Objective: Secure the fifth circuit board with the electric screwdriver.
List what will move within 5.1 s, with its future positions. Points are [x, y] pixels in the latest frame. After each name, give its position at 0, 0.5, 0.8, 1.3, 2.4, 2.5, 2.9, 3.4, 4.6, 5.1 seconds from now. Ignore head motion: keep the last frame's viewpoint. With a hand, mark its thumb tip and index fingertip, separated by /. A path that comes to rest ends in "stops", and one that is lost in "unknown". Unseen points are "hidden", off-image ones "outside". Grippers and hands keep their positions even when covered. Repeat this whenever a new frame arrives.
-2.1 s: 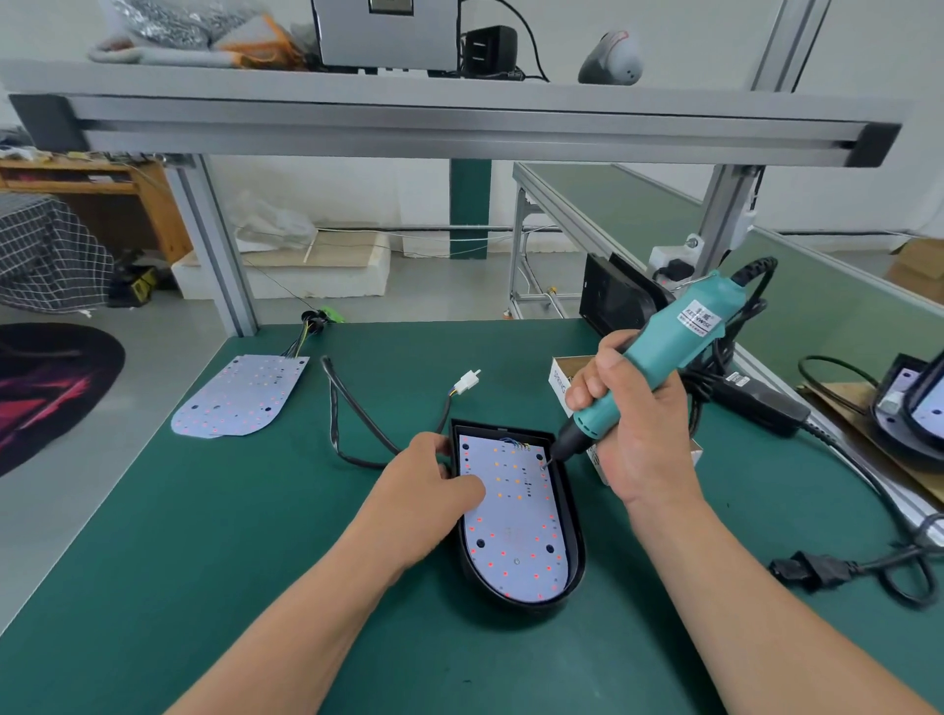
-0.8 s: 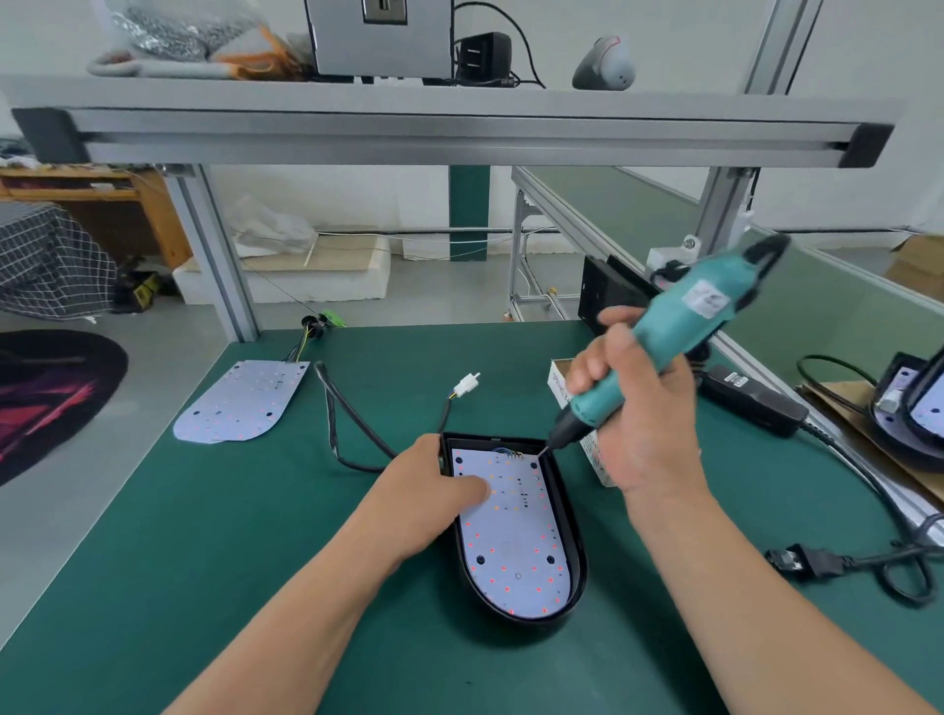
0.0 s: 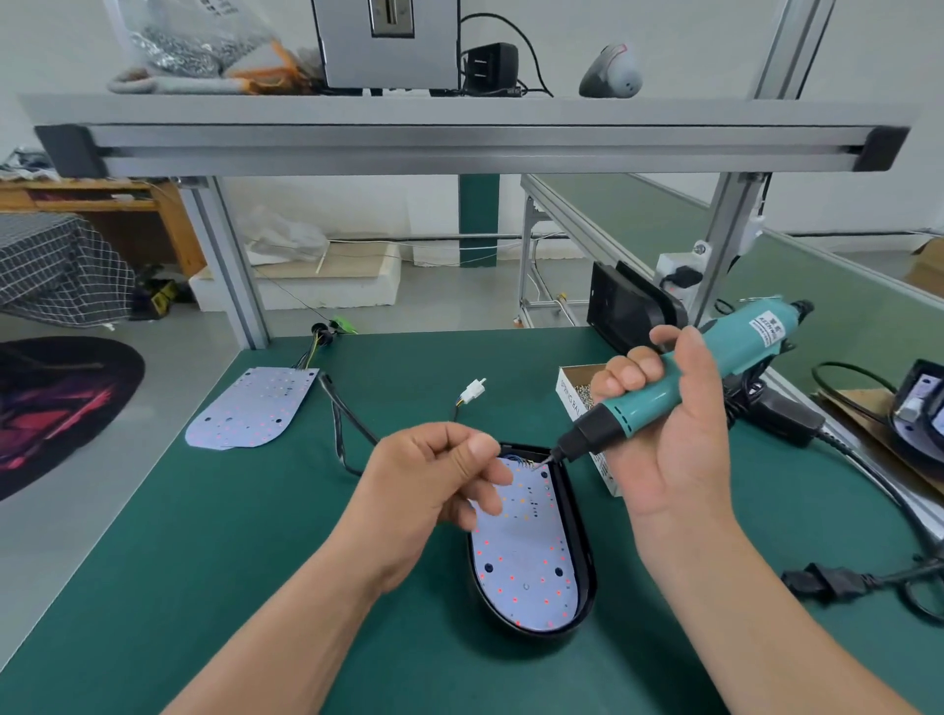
teal electric screwdriver: [686, 376] [646, 369] [652, 376] [657, 374] [659, 371] [656, 373] [652, 387] [649, 387] [588, 383] [557, 364]
left hand: [489, 440]/[496, 455] [483, 451]/[498, 444] [502, 458]/[507, 444] [500, 459]/[503, 443] [496, 458]/[497, 441] [492, 456]/[493, 442] [487, 460]/[496, 437] [451, 459]/[462, 408] [476, 513]/[473, 458] [475, 513]/[472, 460]
right hand: [670, 331]/[652, 340] [636, 319]/[624, 333] [641, 323]/[628, 338] [646, 324]/[632, 338] [651, 328]/[629, 337] [660, 335]/[627, 335] [658, 342]/[623, 349] [659, 342]/[629, 354] [559, 355]/[561, 365] [513, 357]/[525, 364]

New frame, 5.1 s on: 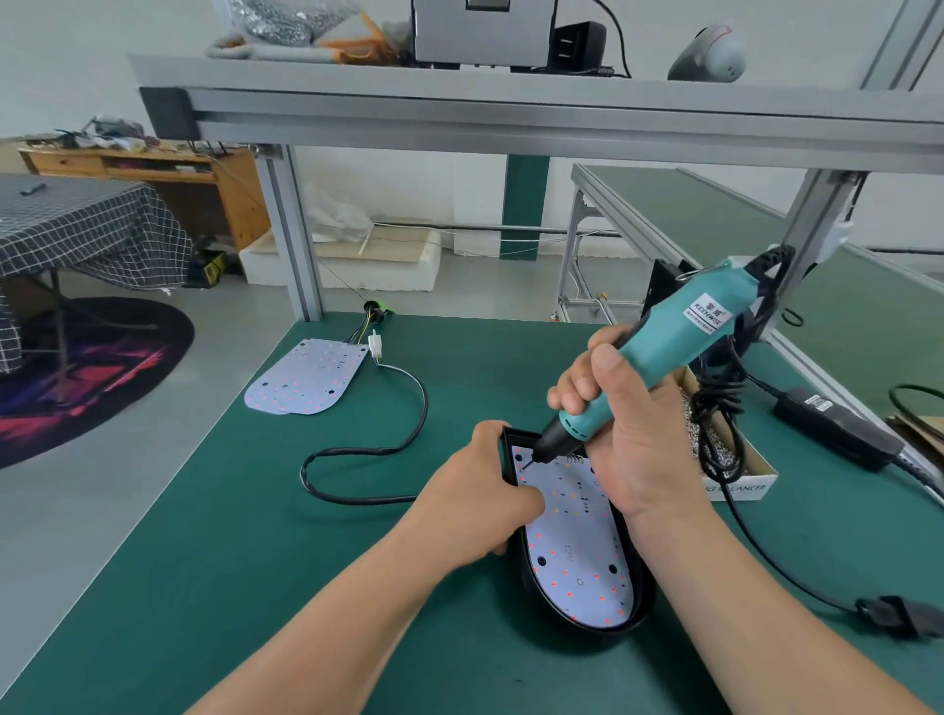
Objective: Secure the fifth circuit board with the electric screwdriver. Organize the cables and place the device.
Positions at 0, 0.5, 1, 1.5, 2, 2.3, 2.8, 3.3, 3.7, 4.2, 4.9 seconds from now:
teal electric screwdriver: [652, 354] [643, 358] [739, 376] [828, 449] [824, 455] [837, 469] stops
black casing with fitted LED board and cable: [575, 534] [575, 533] [573, 527] [572, 528] [572, 528] [578, 534] [593, 486] [562, 488] [555, 550] [568, 562] [562, 560]
left hand: [527, 501]/[525, 448] [523, 500]/[524, 446] [535, 462]/[502, 415] [425, 422]/[420, 396] [465, 441]/[467, 423] [496, 497]/[488, 489] [496, 445]/[496, 442] [488, 446]/[519, 447] [491, 448]/[521, 448] [539, 463]/[541, 473] [525, 488]/[556, 477]
right hand: [588, 346]/[598, 354] [577, 363]/[576, 353] [715, 334]/[699, 349] [798, 449]/[806, 447] [793, 440]/[791, 384] [627, 456]/[628, 420] [640, 446]/[617, 420] [603, 498]/[597, 491] [571, 619]/[565, 558] [580, 474]/[564, 454] [511, 398]/[519, 411]

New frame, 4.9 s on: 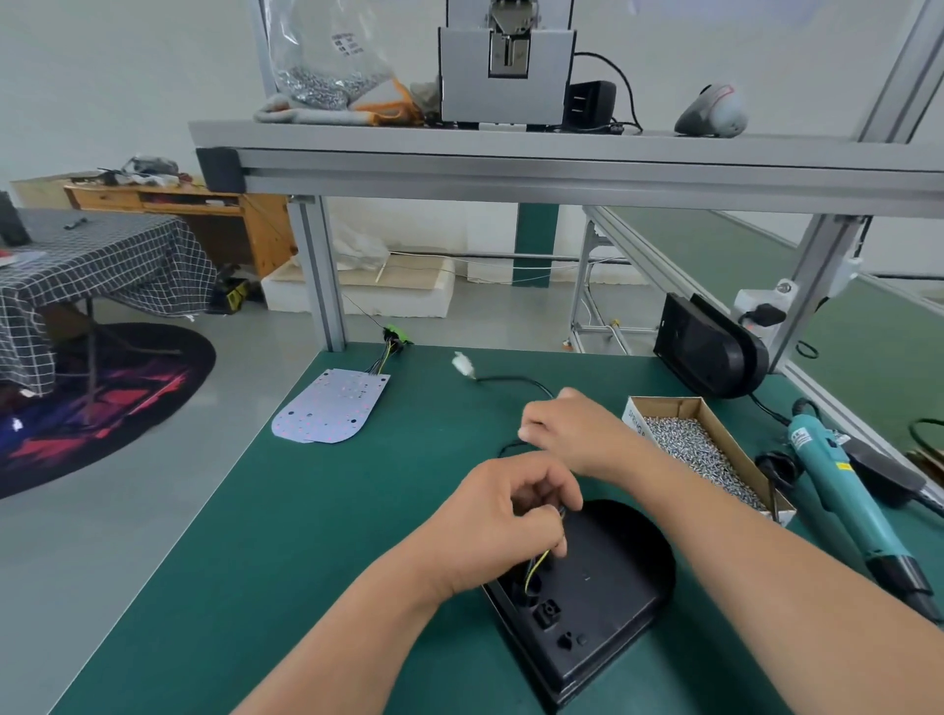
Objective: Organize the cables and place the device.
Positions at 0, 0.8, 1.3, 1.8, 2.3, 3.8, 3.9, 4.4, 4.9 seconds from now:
black casing with fitted LED board and cable: [581, 594] [561, 593] [556, 587] [552, 586] [556, 584] [551, 532] stops
left hand: [545, 521]/[575, 511] [537, 482]/[554, 465] [536, 493]/[548, 494] [506, 511]/[517, 511] [515, 499]/[535, 470] [489, 446]/[493, 436] [492, 438]/[506, 435] [497, 412]/[543, 412] [504, 421]/[520, 392]
right hand: [528, 429]/[536, 442] [548, 490]/[579, 504] [565, 467]/[578, 486] [565, 469]/[577, 488] [573, 461]/[579, 483] [549, 467]/[551, 440] [557, 456]/[555, 430] [561, 443]/[554, 433] [569, 452]/[553, 430]

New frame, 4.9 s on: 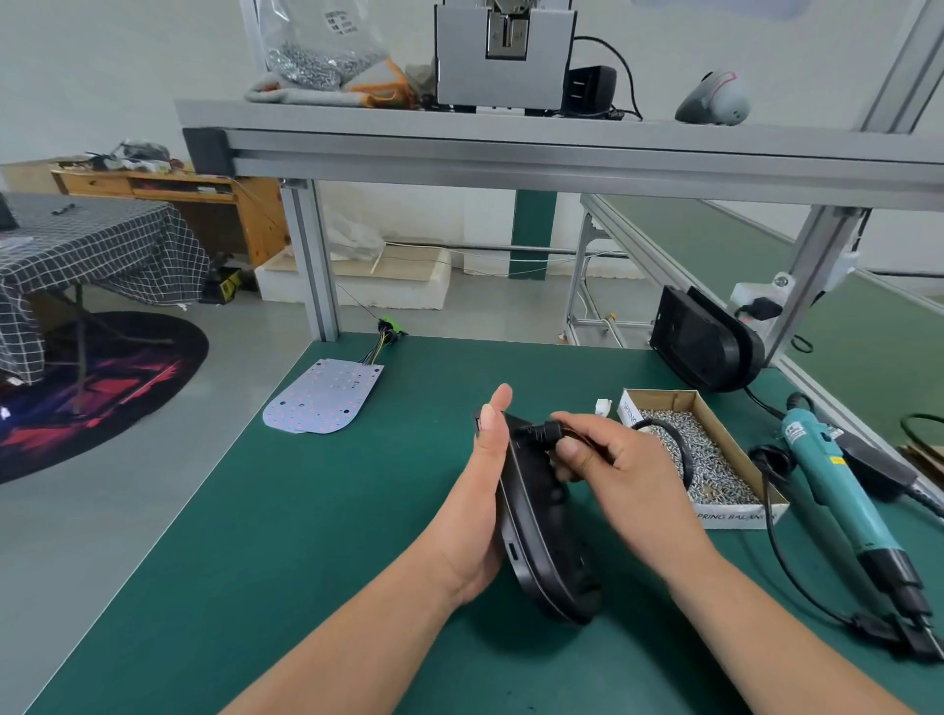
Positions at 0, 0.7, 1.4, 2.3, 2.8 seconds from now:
black casing with fitted LED board and cable: [543, 519] [541, 523] [539, 523] [519, 519] [510, 498]
left hand: [498, 411]/[515, 383] [494, 408]/[515, 391] [504, 410]/[515, 389] [473, 399]/[509, 387] [462, 388]/[483, 369]
right hand: [563, 443]/[548, 421] [550, 444]/[555, 445] [561, 439]/[550, 440] [653, 397]/[650, 377] [561, 463]/[539, 457]

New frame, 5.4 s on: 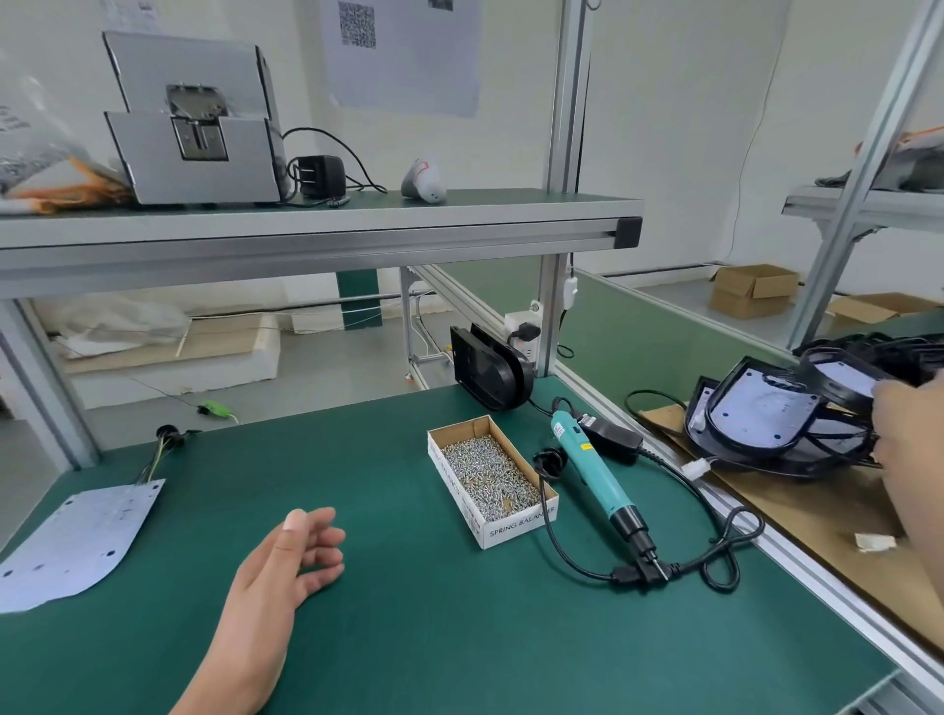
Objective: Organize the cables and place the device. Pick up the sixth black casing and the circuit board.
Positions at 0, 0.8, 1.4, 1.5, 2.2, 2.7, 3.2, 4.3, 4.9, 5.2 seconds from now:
black casing with fitted LED board and cable: [848, 380] [826, 386] hidden hidden hidden hidden hidden hidden hidden hidden
empty black plastic casing: [485, 370] [485, 370] [478, 370] [474, 369] [471, 381] [381, 412] [344, 531] [352, 565] stops
white LED circuit board with cable: [81, 543] [81, 543] [81, 543] [81, 543] [81, 543] [81, 543] [81, 543] [121, 524] [175, 561] [199, 581]
left hand: [291, 520]/[332, 517] [288, 517]/[336, 513] [286, 516]/[332, 513] [286, 515]/[331, 513] [287, 517]/[331, 516] [284, 516]/[326, 514] [254, 510]/[276, 520] [93, 576]/[88, 538] [116, 589]/[149, 563] [143, 604]/[153, 588]
right hand: [878, 391]/[878, 381] [692, 368]/[682, 348] [491, 368]/[498, 355] [490, 372]/[495, 359] [508, 372]/[507, 372] [432, 424]/[414, 408] [408, 529]/[372, 481] [381, 533]/[398, 482] [385, 516]/[393, 481] [384, 512]/[379, 481]

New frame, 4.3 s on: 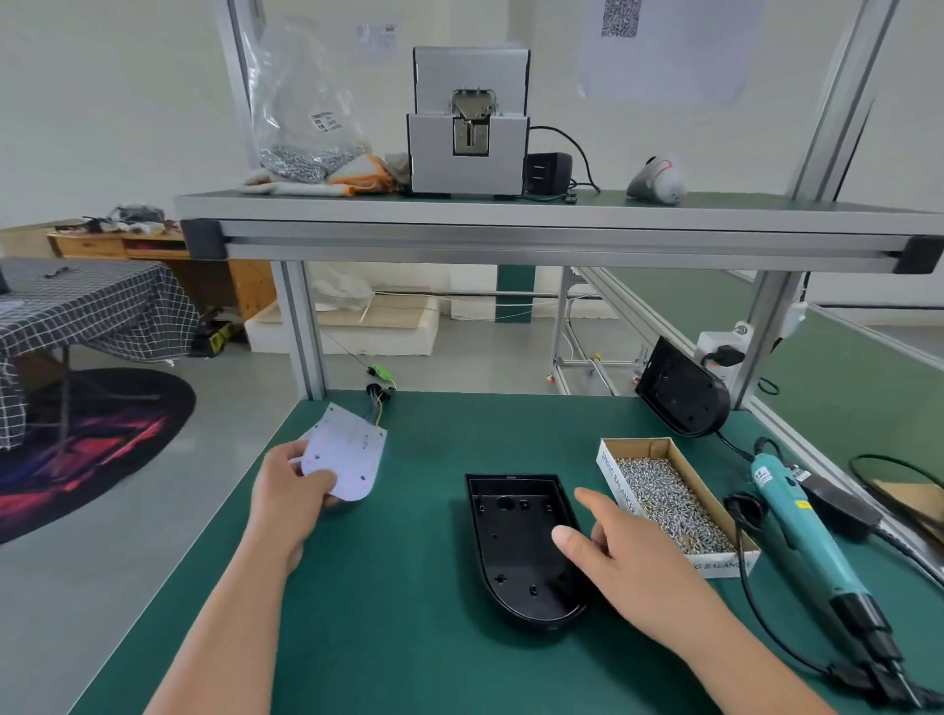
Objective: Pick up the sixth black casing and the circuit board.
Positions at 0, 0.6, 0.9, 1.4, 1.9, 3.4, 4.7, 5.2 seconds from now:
empty black plastic casing: [529, 548] [529, 548] [529, 548] [529, 548] [529, 548] [529, 548] [546, 559] [568, 560]
white LED circuit board with cable: [344, 451] [389, 494] [408, 518] [467, 584] [453, 472] [442, 444] [478, 462] [488, 459]
left hand: [323, 486]/[322, 455] [354, 503]/[370, 490] [375, 523]/[374, 511] [434, 552]/[444, 547] [430, 474]/[446, 472] [414, 448]/[423, 437] [449, 469]/[464, 455] [455, 464]/[468, 450]
right hand: [564, 527]/[574, 481] [570, 512]/[574, 479] [569, 508]/[565, 476] [473, 468]/[465, 463] [534, 484]/[521, 500] [563, 394]/[567, 404] [530, 483]/[545, 466] [566, 461]/[562, 462]

